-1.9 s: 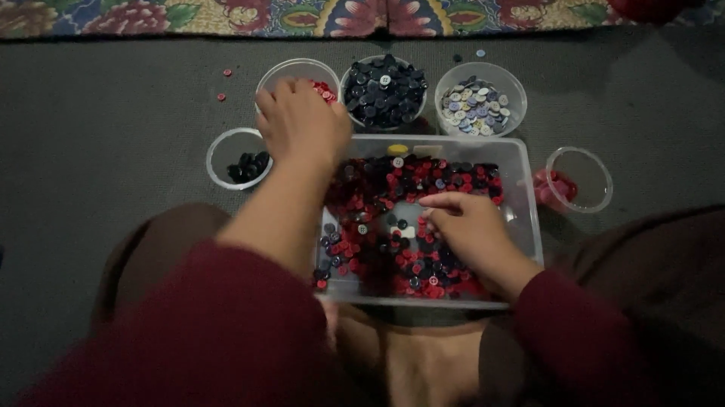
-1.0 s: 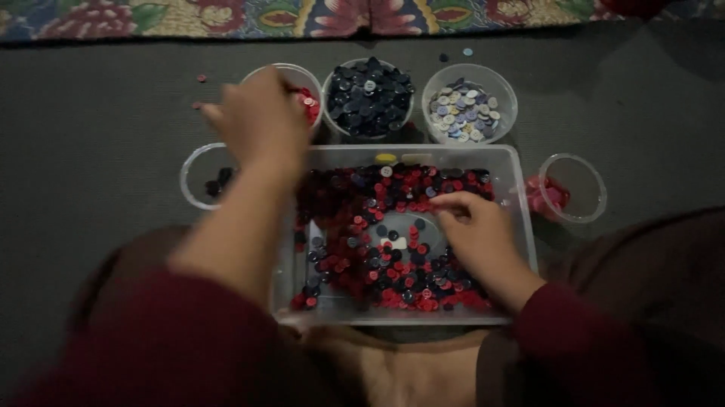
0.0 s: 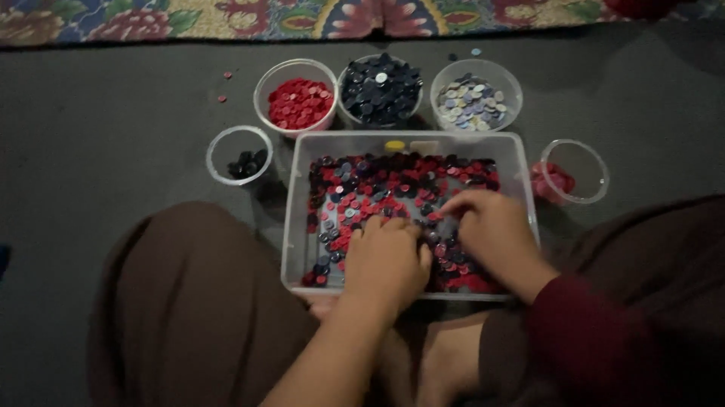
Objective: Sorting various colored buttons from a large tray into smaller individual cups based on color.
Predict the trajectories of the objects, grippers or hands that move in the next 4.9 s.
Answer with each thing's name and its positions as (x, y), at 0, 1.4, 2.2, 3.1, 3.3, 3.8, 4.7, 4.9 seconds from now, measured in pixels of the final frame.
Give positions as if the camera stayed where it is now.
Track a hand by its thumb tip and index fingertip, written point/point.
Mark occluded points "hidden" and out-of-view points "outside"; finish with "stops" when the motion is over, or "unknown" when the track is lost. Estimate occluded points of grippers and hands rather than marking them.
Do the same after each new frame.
dark navy button: hidden hidden hidden hidden (405, 165) (398, 142) hidden hidden
left hand: (424, 248)/(417, 237) (385, 175)/(375, 171) (365, 185)/(353, 182) (384, 177)/(375, 169) (379, 172)/(370, 167) (372, 190)/(374, 189) (380, 166)/(372, 166) (376, 186)/(365, 176)
right hand: (476, 217)/(442, 216) (425, 191)/(424, 184) (415, 127)/(414, 122) (416, 172)/(415, 159) (409, 172)/(408, 159) (402, 144)/(403, 142) (448, 203)/(441, 190) (449, 198)/(441, 187)

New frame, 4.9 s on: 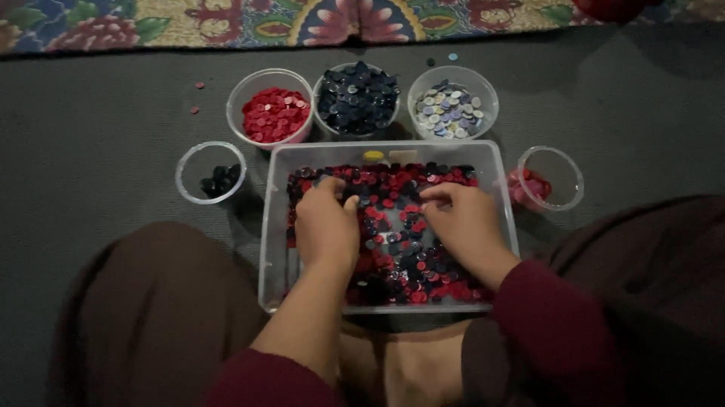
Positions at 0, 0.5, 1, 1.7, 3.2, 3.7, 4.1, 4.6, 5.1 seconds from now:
dark navy button: hidden hidden hidden hidden (408, 216) (404, 184) hidden hidden hidden
dark navy button: hidden hidden hidden hidden hidden hidden hidden (406, 222) (392, 164)
left hand: (353, 201)/(342, 190) (351, 197)/(344, 189) (342, 175)/(339, 181) (328, 142)/(327, 145) (410, 227)/(404, 221) (388, 225)/(389, 225) (366, 225)/(368, 222) (375, 200)/(368, 193) (373, 199)/(364, 187)
right hand: (429, 210)/(421, 199) (418, 213)/(411, 203) (376, 194)/(372, 188) (370, 131)/(374, 114) (414, 224)/(411, 205) (405, 197)/(404, 176) (394, 131)/(390, 122) (413, 231)/(410, 219) (396, 168)/(397, 168)

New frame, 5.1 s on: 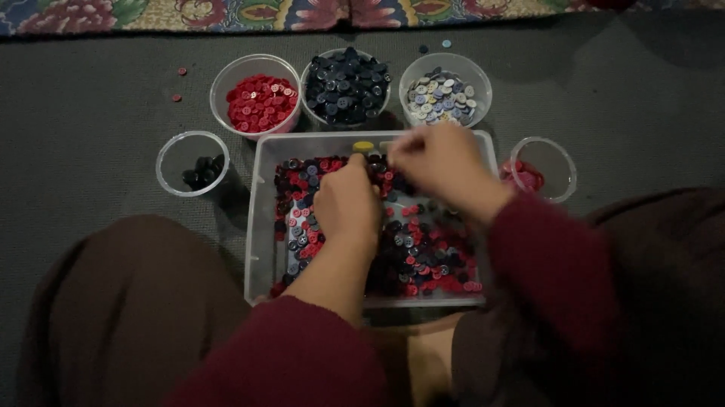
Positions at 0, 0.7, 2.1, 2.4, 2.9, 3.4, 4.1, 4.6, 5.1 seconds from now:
dark navy button: (373, 162) (356, 107) hidden hidden hidden hidden hidden hidden hidden
dark navy button: hidden hidden (388, 151) (349, 88) hidden hidden hidden hidden hidden
dark navy button: hidden hidden hidden (412, 195) (386, 79) hidden hidden hidden hidden
dark navy button: hidden hidden hidden hidden hidden hidden (393, 194) (380, 100) hidden
dark navy button: hidden hidden hidden hidden hidden hidden (349, 183) (340, 94) hidden
left hand: (370, 191)/(362, 179) (364, 116)/(360, 119) (390, 157)/(381, 151) (353, 94)/(344, 101) (340, 136)/(341, 143) (358, 195)/(337, 191) (346, 193)/(347, 191) (343, 102)/(338, 102) (327, 184)/(329, 189)
right hand: (394, 160)/(396, 159) (420, 203)/(420, 187) (415, 196)/(419, 181) (416, 204)/(417, 198) (387, 87)/(384, 77) (411, 207)/(407, 198) (396, 198)/(399, 193) (374, 114)/(378, 99) (381, 209)/(376, 196)

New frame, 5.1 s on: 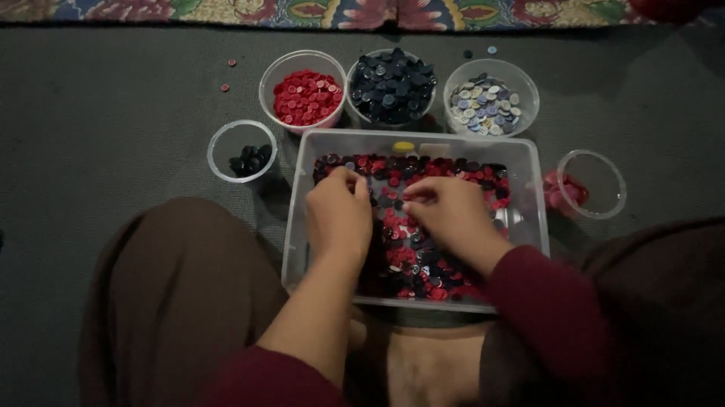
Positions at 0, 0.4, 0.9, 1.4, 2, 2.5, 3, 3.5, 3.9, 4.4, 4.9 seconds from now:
pile of red and dark buttons: (402, 226) (402, 226) (402, 226) (402, 226) (402, 226) (402, 226) (402, 226) (389, 237) (406, 239) (401, 212) (407, 220)
dark navy button: (399, 205) (396, 204) (405, 70) hidden hidden hidden hidden hidden hidden hidden hidden
dark navy button: hidden hidden hidden hidden (394, 201) (401, 65) hidden hidden hidden hidden hidden
left hand: (360, 183)/(361, 188) (361, 195)/(362, 196) (362, 198)/(361, 180) (379, 150)/(380, 153) (370, 150)/(364, 156) (374, 202)/(373, 199) (400, 111)/(394, 111) (358, 165)/(358, 160) (375, 230)/(347, 200) (410, 224)/(387, 213) (386, 220)/(377, 212)
right hand: (410, 212)/(406, 198) (401, 214)/(401, 204) (411, 83)/(410, 64) (407, 197)/(400, 189) (402, 207)/(401, 202) (409, 73)/(408, 64) (439, 191)/(439, 182) (372, 224)/(358, 205) (461, 230)/(475, 206) (415, 241)/(405, 222) (453, 229)/(449, 213)

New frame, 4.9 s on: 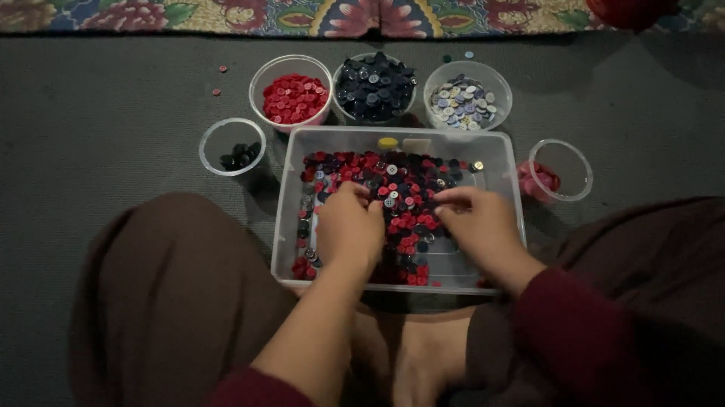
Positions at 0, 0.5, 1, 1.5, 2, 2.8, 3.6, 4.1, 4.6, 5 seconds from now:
dark navy button: hidden (407, 189) (415, 142) hidden hidden hidden hidden hidden hidden hidden
dark navy button: hidden hidden hidden hidden (404, 172) (405, 85) hidden hidden hidden hidden
left hand: (376, 206)/(367, 200) (383, 192)/(375, 189) (379, 180)/(376, 176) (352, 173)/(351, 176) (359, 162)/(358, 164) (355, 175)/(349, 175) (365, 180)/(359, 180) (387, 121)/(386, 124) (349, 135)/(344, 127) (382, 205)/(376, 193)
right hand: (439, 214)/(435, 199) (414, 196)/(412, 186) (417, 146)/(416, 148) (399, 180)/(406, 177) (404, 182)/(411, 177) (406, 94)/(409, 84) (403, 182)/(406, 168) (412, 180)/(416, 176) (408, 99)/(414, 88) (408, 204)/(405, 187)

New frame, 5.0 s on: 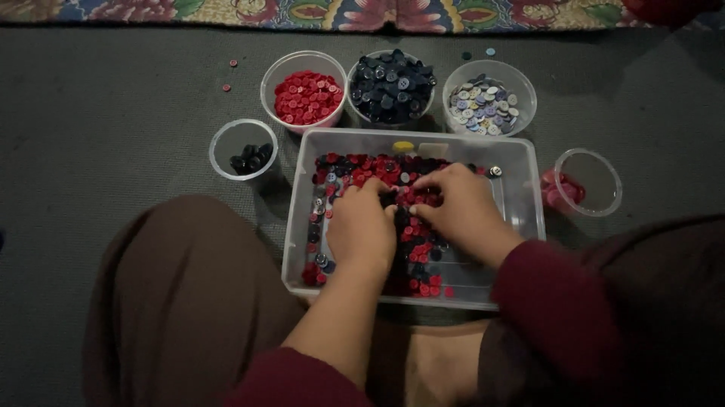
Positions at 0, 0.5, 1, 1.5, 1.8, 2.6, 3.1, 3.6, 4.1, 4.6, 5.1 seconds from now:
dark navy button: (412, 201) (425, 180) (429, 163) (427, 185) (416, 153) hidden hidden hidden hidden hidden hidden
dark navy button: (389, 199) (391, 176) (389, 179) (396, 144) (371, 80) hidden hidden hidden hidden hidden hidden
dark navy button: hidden hidden hidden hidden hidden (403, 191) (409, 137) hidden hidden hidden hidden
dark navy button: hidden hidden hidden hidden hidden hidden (387, 203) (389, 105) hidden hidden hidden
dark navy button: hidden hidden hidden hidden hidden hidden hidden hidden (414, 212) (423, 209) (423, 164)
left hand: (393, 212)/(387, 199) (389, 183)/(391, 184) (388, 187)/(386, 183) (378, 144)/(383, 153) (375, 91)/(364, 91) (389, 208)/(390, 202) (382, 208)/(382, 203) (377, 111)/(385, 108) (378, 196)/(375, 188) (381, 196)/(380, 191) (388, 142)/(378, 143)
right hand: (419, 211)/(417, 193) (424, 192)/(419, 181) (428, 174)/(437, 158) (430, 193)/(437, 185) (419, 157)/(423, 152) (409, 198)/(406, 189) (408, 143)/(408, 137) (436, 164)/(435, 150) (430, 213)/(422, 199) (429, 217)/(426, 209) (423, 172)/(423, 168)

